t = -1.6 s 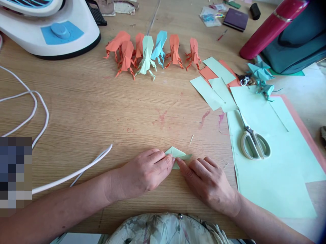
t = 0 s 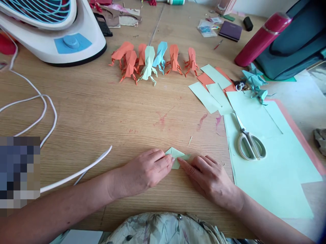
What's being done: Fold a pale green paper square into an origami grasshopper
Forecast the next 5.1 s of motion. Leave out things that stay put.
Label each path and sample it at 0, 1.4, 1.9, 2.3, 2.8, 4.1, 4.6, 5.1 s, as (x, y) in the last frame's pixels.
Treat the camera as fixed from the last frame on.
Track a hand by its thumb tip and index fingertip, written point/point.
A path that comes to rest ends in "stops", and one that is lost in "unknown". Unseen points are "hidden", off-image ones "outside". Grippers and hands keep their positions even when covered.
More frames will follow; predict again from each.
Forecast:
folded pale green origami paper: (176, 157) (176, 158) (176, 157) (177, 157) (177, 159) (199, 142) (196, 146) (193, 153)
left hand: (166, 166)/(173, 162) (166, 167)/(173, 162) (167, 168)/(178, 162) (165, 167)/(176, 162) (168, 165)/(176, 163) (204, 140)/(194, 137) (205, 139)/(193, 139) (204, 138)/(192, 144)
right hand: (190, 170)/(178, 160) (191, 171)/(184, 160) (192, 171)/(185, 161) (194, 171)/(187, 162) (196, 171)/(190, 167) (198, 144)/(204, 148) (196, 145)/(197, 149) (191, 148)/(195, 152)

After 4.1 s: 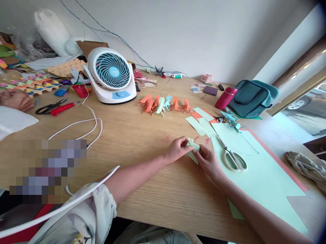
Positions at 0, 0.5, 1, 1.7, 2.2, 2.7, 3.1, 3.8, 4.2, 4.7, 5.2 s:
folded pale green origami paper: (193, 150) (190, 152) (189, 157) (191, 155) (192, 156) (193, 156) (193, 154) (196, 153) stops
left hand: (195, 148)/(189, 147) (195, 145)/(188, 147) (194, 144)/(188, 151) (193, 143)/(195, 146) (192, 145)/(195, 147) (197, 148)/(192, 149) (196, 146)/(190, 147) (196, 149)/(194, 148) (198, 150)/(194, 151) stops
right hand: (192, 150)/(197, 157) (190, 151)/(192, 157) (187, 153)/(191, 159) (193, 150)/(192, 157) (194, 149)/(192, 156) (194, 149)/(190, 156) (190, 156)/(188, 154) (192, 154)/(189, 151) stops

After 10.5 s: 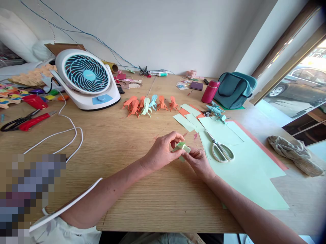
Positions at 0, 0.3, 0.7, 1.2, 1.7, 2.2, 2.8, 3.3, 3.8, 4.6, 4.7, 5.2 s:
left hand: (182, 150)/(183, 143) (183, 150)/(181, 149) (183, 150)/(180, 151) (184, 150)/(177, 153) (183, 151)/(175, 155) (183, 151)/(176, 155) (185, 146)/(179, 155) (184, 152)/(183, 150) (184, 150)/(181, 152) (184, 143)/(179, 149) stops

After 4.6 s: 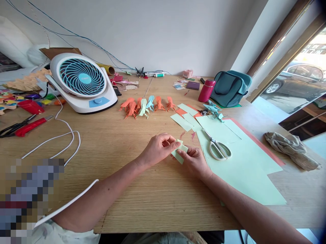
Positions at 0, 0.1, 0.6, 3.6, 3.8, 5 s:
folded pale green origami paper: (179, 151) (180, 150) (179, 150) (177, 144) (174, 144) (161, 150)
right hand: (177, 151)/(174, 158) (178, 150)/(174, 156) (177, 151)/(174, 158) (178, 145)/(173, 149) (174, 145)/(170, 149) (160, 153)/(167, 160)

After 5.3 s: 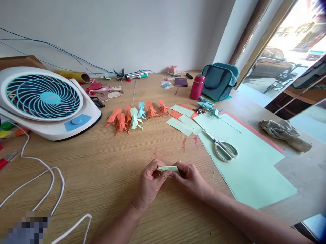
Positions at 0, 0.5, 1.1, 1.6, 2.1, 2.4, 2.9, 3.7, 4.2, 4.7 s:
folded pale green origami paper: (168, 169) (170, 174) (170, 177) (172, 184) (171, 177) (175, 178) (173, 173) (173, 163) (174, 162) (171, 168)
left hand: (171, 170)/(166, 174) (174, 174)/(166, 179) (174, 175)/(168, 183) (170, 171)/(169, 180) (173, 173)/(166, 181) (170, 170)/(165, 184) (173, 165)/(169, 174) (170, 159)/(169, 163) (174, 162)/(172, 164) (169, 161)/(168, 159)
right hand: (169, 174)/(179, 179) (169, 180)/(176, 184) (169, 184)/(176, 189) (172, 187)/(178, 193) (172, 180)/(182, 187) (174, 180)/(184, 187) (173, 177)/(186, 183) (179, 158)/(172, 170) (179, 162)/(179, 153) (180, 173)/(172, 166)

